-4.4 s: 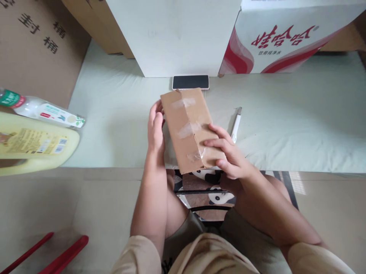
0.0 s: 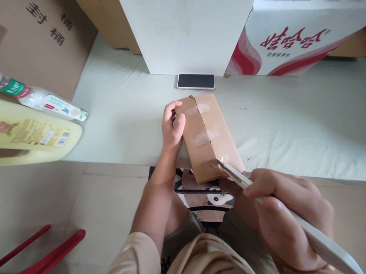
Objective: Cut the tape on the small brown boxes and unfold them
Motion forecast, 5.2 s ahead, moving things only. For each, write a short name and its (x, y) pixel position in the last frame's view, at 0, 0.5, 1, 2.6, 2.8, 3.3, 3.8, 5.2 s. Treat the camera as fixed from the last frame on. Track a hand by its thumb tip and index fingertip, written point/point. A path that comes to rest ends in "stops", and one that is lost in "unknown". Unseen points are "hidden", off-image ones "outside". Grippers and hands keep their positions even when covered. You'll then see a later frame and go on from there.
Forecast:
small brown cardboard box: (209, 137) (211, 140) (210, 139) (205, 106) (217, 112) (214, 110) (216, 110) (211, 105)
left hand: (182, 115)/(180, 105) (183, 116)/(181, 106) (181, 115)/(180, 106) (166, 107)/(174, 104) (161, 110)/(177, 107) (179, 115)/(177, 115) unknown

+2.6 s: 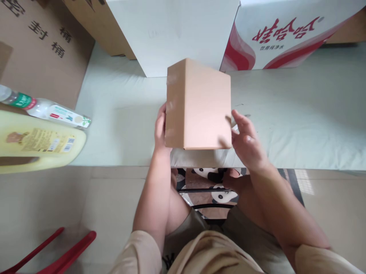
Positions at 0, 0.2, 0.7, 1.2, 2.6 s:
small brown cardboard box: (198, 105) (211, 110) (207, 108) (210, 108) (205, 103)
left hand: (160, 108)/(169, 105) (156, 112)/(173, 107) (173, 115)/(173, 115) unknown
right hand: (244, 136)/(234, 117) (253, 134)/(257, 125) (230, 142)/(249, 121) (231, 138)/(248, 120) (232, 132)/(241, 119)

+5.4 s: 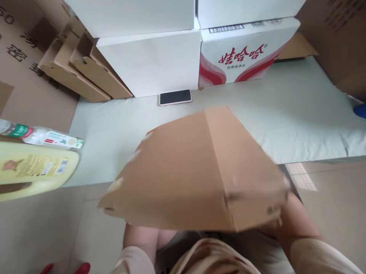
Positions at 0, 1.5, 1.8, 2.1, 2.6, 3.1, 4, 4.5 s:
small brown cardboard box: hidden (347, 115) (313, 73) (294, 49) stops
small brown cardboard box: (102, 70) (102, 70) (102, 70) (102, 70) (102, 70) (102, 70) (153, 129) (185, 131)

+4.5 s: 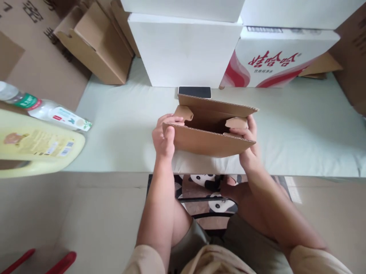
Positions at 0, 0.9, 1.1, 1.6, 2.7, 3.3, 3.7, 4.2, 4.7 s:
small brown cardboard box: (210, 128) (217, 126) (216, 127) (215, 130) (204, 111) (218, 123) (207, 136) stops
left hand: (166, 124)/(181, 124) (182, 122)/(175, 105) (182, 123)/(175, 105) (182, 120)/(185, 114) (178, 116)/(187, 120) (200, 128)/(196, 128) (192, 119)/(184, 113) (188, 118)/(182, 115) (186, 119)/(181, 115)
right hand: (237, 138)/(227, 133) (238, 145)/(265, 115) (240, 146)/(260, 115) (239, 145)/(240, 134) (235, 150)/(237, 122) (241, 146)/(231, 136) (235, 157)/(222, 152) (226, 144)/(227, 136) (241, 140)/(233, 133)

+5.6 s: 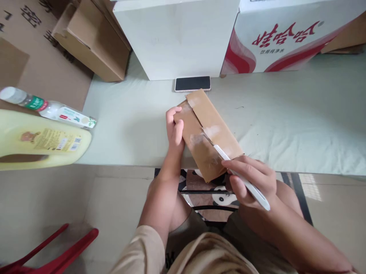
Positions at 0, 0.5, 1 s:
white utility knife: (240, 177) (242, 174) (268, 200)
right hand: (229, 176)/(220, 171) (229, 169)/(220, 164) (254, 191)/(243, 189)

